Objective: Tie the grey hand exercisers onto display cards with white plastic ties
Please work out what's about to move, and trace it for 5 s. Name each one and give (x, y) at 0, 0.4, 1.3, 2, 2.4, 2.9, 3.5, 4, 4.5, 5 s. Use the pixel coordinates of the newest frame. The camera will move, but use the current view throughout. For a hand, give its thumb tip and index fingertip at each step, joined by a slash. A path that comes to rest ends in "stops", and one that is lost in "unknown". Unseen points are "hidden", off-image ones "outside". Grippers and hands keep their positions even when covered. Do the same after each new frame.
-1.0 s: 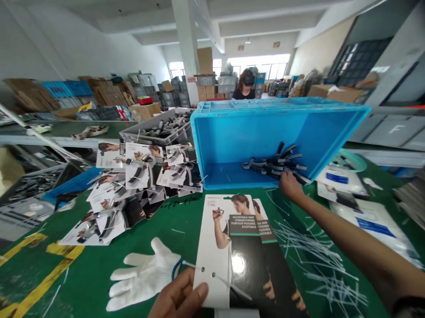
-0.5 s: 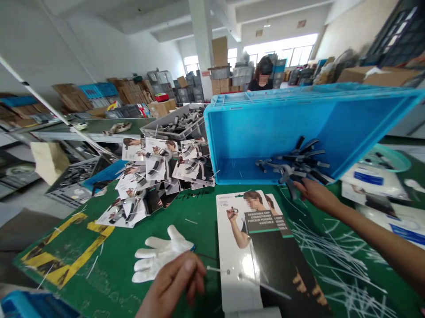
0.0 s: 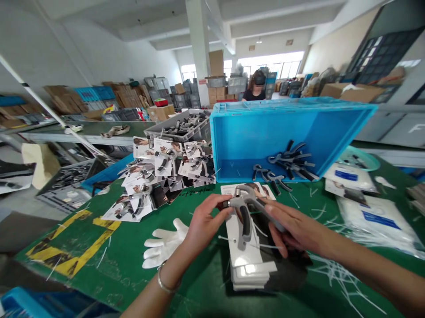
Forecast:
grey hand exerciser: (248, 210) (251, 224) (253, 226) (253, 227) (252, 226) (252, 226) (247, 222) (253, 217) (249, 215) (243, 217)
white plastic tie: (259, 230) (259, 230) (253, 209) (249, 211) (249, 211) (251, 209) (249, 224) (244, 217) (245, 210) (247, 219)
left hand: (233, 211)/(235, 199) (233, 206)/(240, 202) (248, 204)/(250, 205) (248, 207)/(251, 206) (248, 207)/(250, 206) (251, 210)/(253, 211) (307, 317)/outside (257, 220)/(254, 214) (261, 245)/(260, 246) (233, 248)/(231, 244)
right hand: (266, 207)/(254, 201) (273, 235)/(263, 224) (255, 211)/(256, 219) (251, 218)/(254, 226) (251, 218)/(254, 226) (251, 214)/(253, 222) (250, 208)/(248, 208) (249, 208)/(247, 209) (248, 208)/(246, 209) (249, 248)/(251, 250)

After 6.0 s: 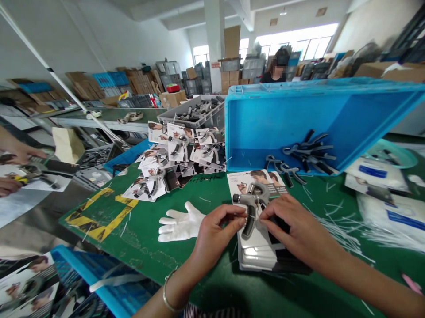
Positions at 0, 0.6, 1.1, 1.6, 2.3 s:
left hand: (244, 220)/(244, 212) (247, 219)/(246, 215) (247, 220)/(248, 216) (247, 219)/(249, 221) (251, 230)/(252, 217)
right hand: (264, 219)/(265, 224) (259, 219)/(262, 225) (257, 218)/(258, 223) (252, 218)/(255, 219) (253, 222)/(256, 225)

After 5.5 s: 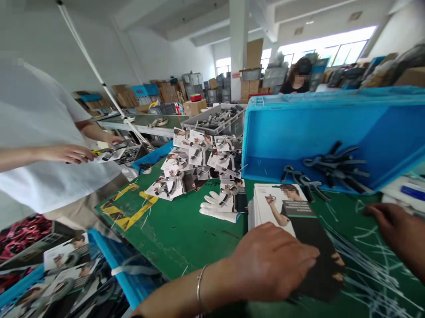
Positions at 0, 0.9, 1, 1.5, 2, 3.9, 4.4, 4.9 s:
printed display card: (288, 225) (288, 225) (288, 225) (288, 225) (264, 216) (260, 228) hidden hidden
white plastic tie: hidden (329, 248) (331, 252) (316, 238) (310, 183) (244, 216) stops
left hand: (310, 263)/(323, 250) (315, 228)/(303, 228) (308, 222)/(296, 224) (285, 200)/(277, 197) (244, 204)/(245, 200) (242, 227)/(240, 229) unknown

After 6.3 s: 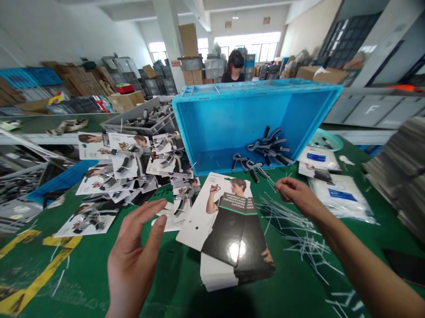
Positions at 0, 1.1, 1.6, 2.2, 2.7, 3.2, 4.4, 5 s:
printed display card: (220, 219) (219, 215) (215, 231) (214, 235) (216, 238) (213, 236) (229, 232) (229, 232)
grey hand exerciser: hidden hidden hidden hidden hidden hidden (252, 165) (220, 209)
white plastic tie: (282, 183) (223, 206) (195, 194) (196, 208) (186, 213) (183, 221) (214, 256) (214, 256)
left hand: (177, 220)/(177, 205) (182, 226)/(187, 223) (180, 207)/(184, 211) (186, 222)/(183, 216) (180, 244)/(184, 244) (189, 231)/(189, 224) (190, 250)/(187, 228) (206, 207)/(208, 193)
right hand: (274, 185)/(275, 190) (221, 206)/(225, 210) (192, 194)/(193, 197) (190, 211)/(189, 213) (188, 213)/(190, 213) (188, 219)/(184, 225) (251, 168)/(253, 167) (247, 207)/(239, 221)

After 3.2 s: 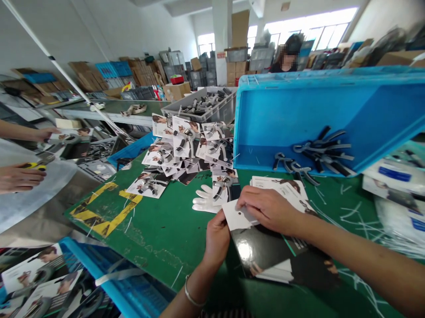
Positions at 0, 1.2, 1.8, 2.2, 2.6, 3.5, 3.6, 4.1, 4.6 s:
printed display card: (267, 230) (287, 231) (287, 231) (287, 231) (287, 231) (287, 231) (287, 231) (287, 231) (294, 242)
grey hand exerciser: hidden (302, 170) (286, 206) (283, 221) (283, 226) (282, 226) (281, 226) (283, 225) (288, 231)
white plastic tie: hidden hidden hidden (291, 232) (287, 205) (284, 211) (283, 211) (281, 213) (282, 221)
white plastic tie: (238, 208) (282, 249) (282, 249) (282, 249) (282, 249) (282, 249) (282, 249) (282, 249) (279, 247)
left hand: (241, 218)/(240, 212) (250, 235)/(238, 215) (269, 200)/(270, 186) (274, 202)/(284, 201) (282, 210)/(287, 203) (281, 206)/(283, 207) (281, 207)/(283, 208) (287, 203)/(285, 208) (289, 268)/(281, 239)
right hand: (245, 207)/(239, 211) (301, 173)/(302, 172) (329, 210)/(315, 223) (308, 244)/(300, 241) (293, 206)/(292, 215) (284, 217)/(286, 229) (284, 217)/(286, 230) (289, 210)/(282, 206) (297, 219)/(290, 214)

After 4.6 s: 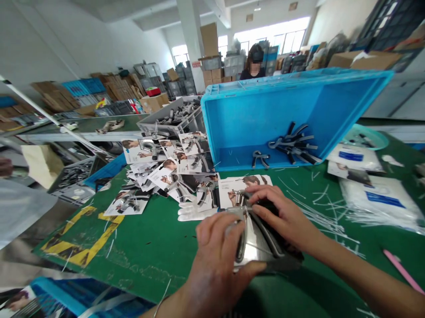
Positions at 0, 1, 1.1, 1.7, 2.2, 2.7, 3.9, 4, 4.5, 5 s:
printed display card: (259, 231) (254, 223) (254, 223) (254, 223) (254, 223) (254, 223) (256, 216) (255, 216) (256, 214) (241, 201)
grey hand exerciser: (251, 223) (246, 215) (246, 215) (248, 218) (251, 217) (251, 217) (246, 201) (245, 200) (247, 196) (231, 194)
white plastic tie: (241, 238) (238, 236) (241, 236) (245, 238) (254, 242) (248, 231) (239, 212) (239, 212) (239, 209) hidden
left hand: (253, 256)/(245, 231) (231, 239)/(237, 233) (233, 238)/(236, 235) (240, 237)/(241, 235) (243, 239)/(245, 237) (243, 236)/(245, 234) (239, 212)/(241, 219) (240, 213)/(237, 219) (234, 206)/(237, 212) (213, 215)/(213, 207)
right hand: (257, 210)/(252, 207) (255, 251)/(251, 242) (256, 247)/(254, 248) (256, 244)/(254, 247) (275, 249)/(264, 248) (254, 233)/(253, 233) (245, 213)/(247, 214) (243, 213)/(244, 214) (248, 213)/(249, 213) (283, 206)/(278, 209)

